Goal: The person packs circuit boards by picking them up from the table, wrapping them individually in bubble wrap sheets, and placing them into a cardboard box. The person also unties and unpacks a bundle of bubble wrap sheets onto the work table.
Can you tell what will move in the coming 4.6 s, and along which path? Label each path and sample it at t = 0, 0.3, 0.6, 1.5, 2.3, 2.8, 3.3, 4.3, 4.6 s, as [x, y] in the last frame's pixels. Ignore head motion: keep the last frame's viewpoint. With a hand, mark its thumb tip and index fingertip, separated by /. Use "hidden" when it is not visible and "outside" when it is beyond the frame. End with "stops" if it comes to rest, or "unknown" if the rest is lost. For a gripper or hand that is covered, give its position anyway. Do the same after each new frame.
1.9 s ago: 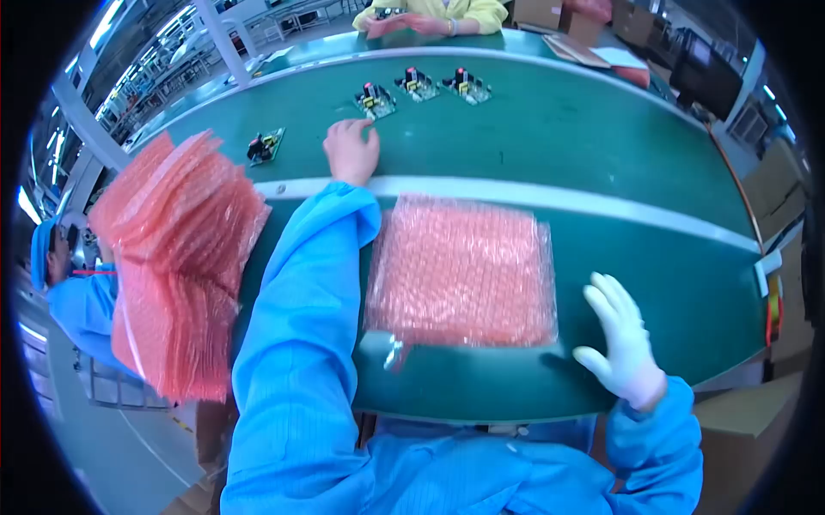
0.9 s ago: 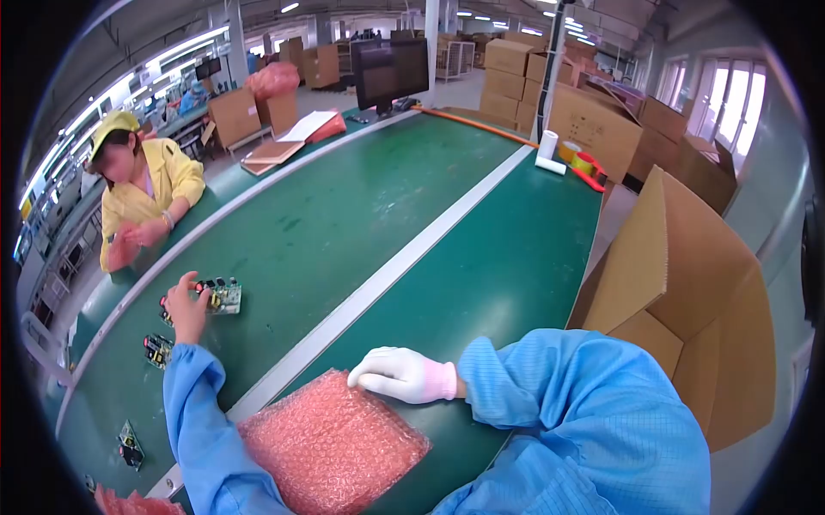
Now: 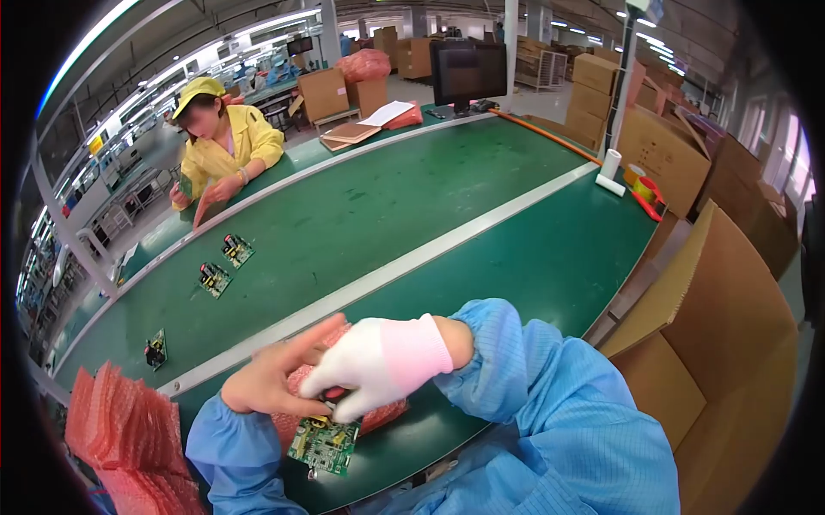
green circuit board: [325, 435] [337, 408] [324, 358] [336, 322] [283, 386] [255, 422] hidden hidden hidden
pink bubble wrap bag: [346, 386] [346, 386] [346, 386] [296, 357] [271, 412] [289, 407] hidden hidden hidden
left hand: [327, 415]/[335, 314] [325, 421]/[345, 322] [303, 379]/[306, 308] [290, 335]/[289, 326] [265, 345]/[273, 314] [145, 350]/[147, 311] [165, 322]/[173, 297] [301, 361]/[297, 341] [287, 353]/[286, 326]
right hand: [341, 411]/[316, 395] [354, 412]/[332, 395] [343, 391]/[326, 369] [365, 317]/[358, 297] [331, 316]/[310, 307] [306, 386]/[293, 389] [754, 165]/[746, 141] [594, 357]/[600, 351] [637, 354]/[635, 352]

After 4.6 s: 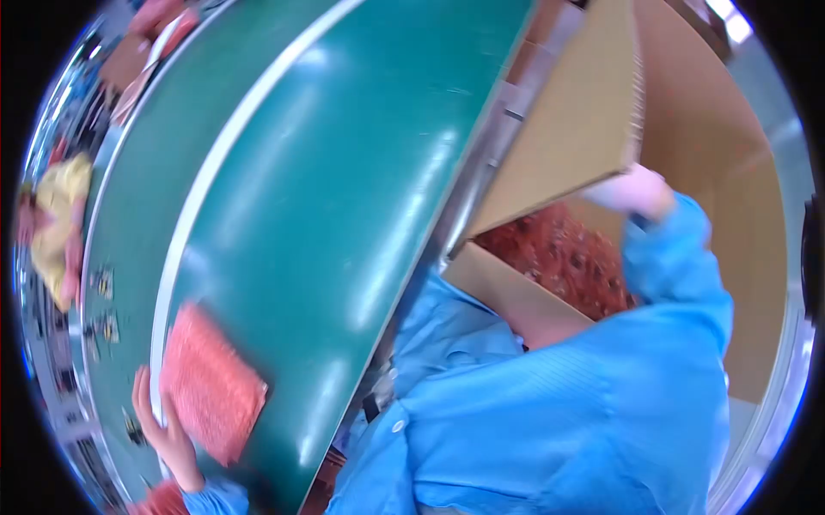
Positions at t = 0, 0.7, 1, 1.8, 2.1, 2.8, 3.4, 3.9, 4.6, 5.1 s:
green circuit board: [103, 283] [103, 283] [101, 286] [139, 247] [250, 295] [157, 391] [201, 429] [201, 436] hidden [588, 178]
pink bubble wrap bag: [213, 384] [213, 384] [213, 384] [213, 384] [213, 384] [198, 407] [202, 424] [210, 400] hidden [586, 173]
left hand: [162, 395]/[143, 371] [221, 375]/[173, 343] [220, 376]/[182, 340] [190, 382]/[157, 368] [200, 396]/[190, 392] [163, 422]/[163, 425] [180, 445]/[173, 435] [144, 406]/[145, 382] [176, 403]/[169, 389] [173, 409]/[172, 391]
right hand: [562, 185]/[558, 178] [98, 303]/[95, 296] [98, 280]/[93, 286] [127, 248]/[140, 225] [243, 300]/[247, 283] [195, 411]/[165, 413] [208, 438]/[192, 424] [215, 426]/[210, 437] unknown

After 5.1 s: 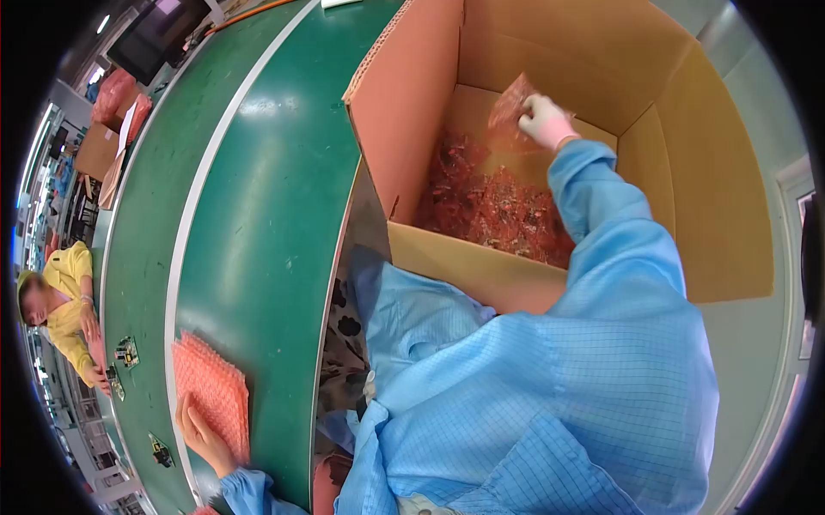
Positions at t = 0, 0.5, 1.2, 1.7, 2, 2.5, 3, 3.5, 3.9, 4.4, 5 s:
green circuit board: [518, 113] [478, 160] hidden hidden hidden hidden hidden hidden hidden hidden hidden
green circuit board: [126, 351] [126, 351] [126, 351] [126, 351] [126, 351] [126, 351] [126, 351] [134, 341] [127, 403] [206, 458] [114, 341]
pink bubble wrap bag: [516, 111] [476, 164] hidden hidden hidden hidden hidden hidden hidden hidden hidden
left hand: [188, 408]/[187, 395] [194, 408]/[189, 396] [201, 405]/[186, 399] [208, 403]/[187, 398] [203, 411]/[182, 406] [207, 411]/[185, 404] [137, 398]/[132, 391] [123, 340]/[121, 349] [121, 406]/[107, 400] [199, 444]/[174, 416] [212, 386]/[198, 385]
right hand: [523, 117]/[526, 109] [480, 165]/[478, 151] [306, 365]/[282, 355] unknown

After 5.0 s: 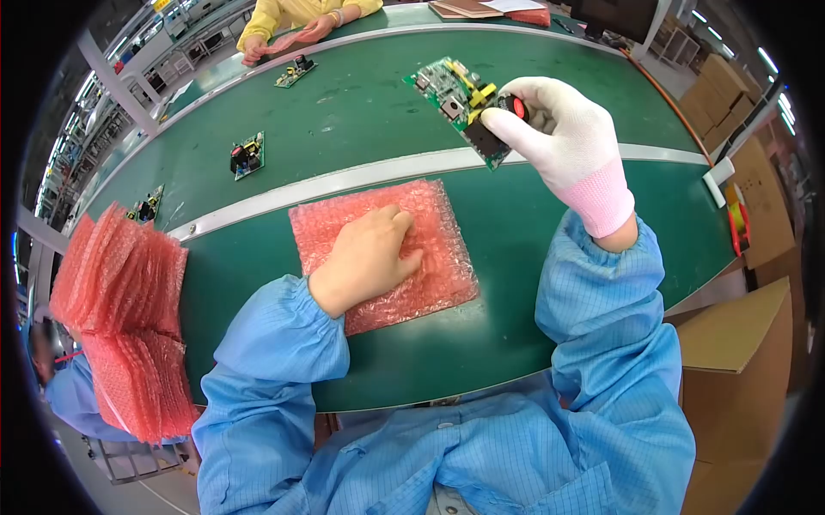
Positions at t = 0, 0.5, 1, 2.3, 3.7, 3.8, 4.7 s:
green circuit board: [464, 108] [430, 199] [387, 226] [765, 379] hidden hidden hidden
pink bubble wrap bag: [384, 255] [358, 201] [369, 233] [764, 381] hidden hidden hidden
left hand: [419, 250]/[405, 228] [347, 196]/[351, 179] [387, 197]/[398, 180] [314, 151]/[327, 137] [359, 189]/[335, 133] [318, 167]/[294, 120] [310, 83]/[279, 72]
right hand: [493, 117]/[506, 97] [466, 195]/[439, 132] [413, 218]/[384, 142] [768, 387]/[774, 390] [427, 273]/[410, 233] [382, 270]/[365, 216] [380, 270]/[362, 227]

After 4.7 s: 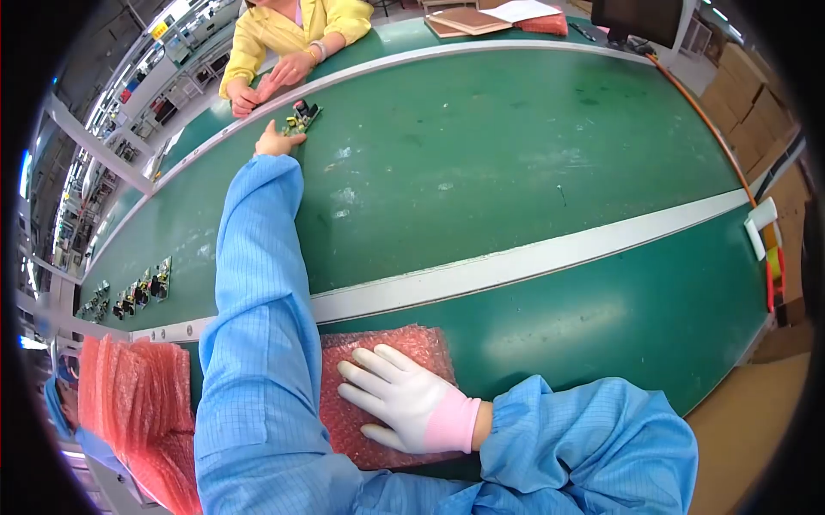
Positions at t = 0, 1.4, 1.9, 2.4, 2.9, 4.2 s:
green circuit board: [300, 120] [463, 292] [420, 401] [426, 400] hidden hidden
pink bubble wrap bag: [380, 393] [376, 392] [331, 366] [333, 361] [368, 410] hidden
left hand: [303, 137]/[270, 123] [405, 405]/[395, 370] [321, 373]/[323, 342] [341, 386]/[354, 356] [397, 460]/[422, 439] [307, 367]/[310, 319]
right hand: [368, 427]/[348, 386] [495, 342]/[509, 308] [459, 429]/[454, 417] [454, 421]/[459, 401] [388, 445]/[385, 429] unknown

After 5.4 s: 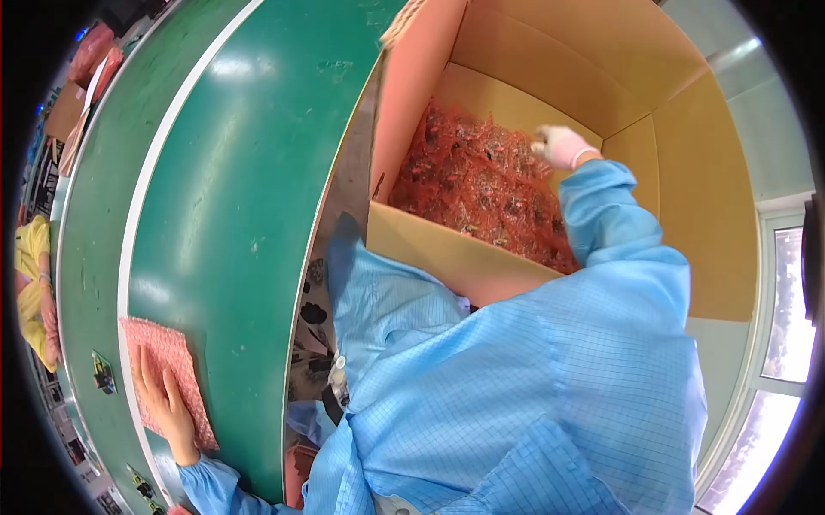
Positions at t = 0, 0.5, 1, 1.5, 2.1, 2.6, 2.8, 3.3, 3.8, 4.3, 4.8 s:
green circuit board: [103, 373] [103, 373] [104, 365] [73, 409] [95, 378] [85, 336] [129, 358] [147, 376] [146, 411] [148, 444] [102, 428]
pink bubble wrap bag: [165, 380] [165, 380] [165, 380] [165, 380] [165, 380] [147, 395] [143, 404] [135, 392] [142, 406] [157, 434] [99, 416]
left hand: [161, 369]/[143, 346] [147, 390]/[119, 377] [105, 367]/[94, 372] [88, 401]/[76, 412] [125, 389]/[93, 381] [131, 406]/[126, 403] [123, 418]/[115, 411] [135, 404]/[126, 392] [136, 418]/[122, 405] [98, 450]/[90, 442] [100, 461]/[93, 452]
right hand: [532, 146]/[538, 132] [168, 364]/[142, 352] [161, 383]/[134, 366] [127, 380]/[107, 390] [111, 384]/[98, 360] [97, 329]/[80, 332] [127, 347]/[112, 343] [157, 381]/[139, 369] [153, 397]/[137, 402] [133, 426]/[132, 442] [109, 423]/[93, 449]

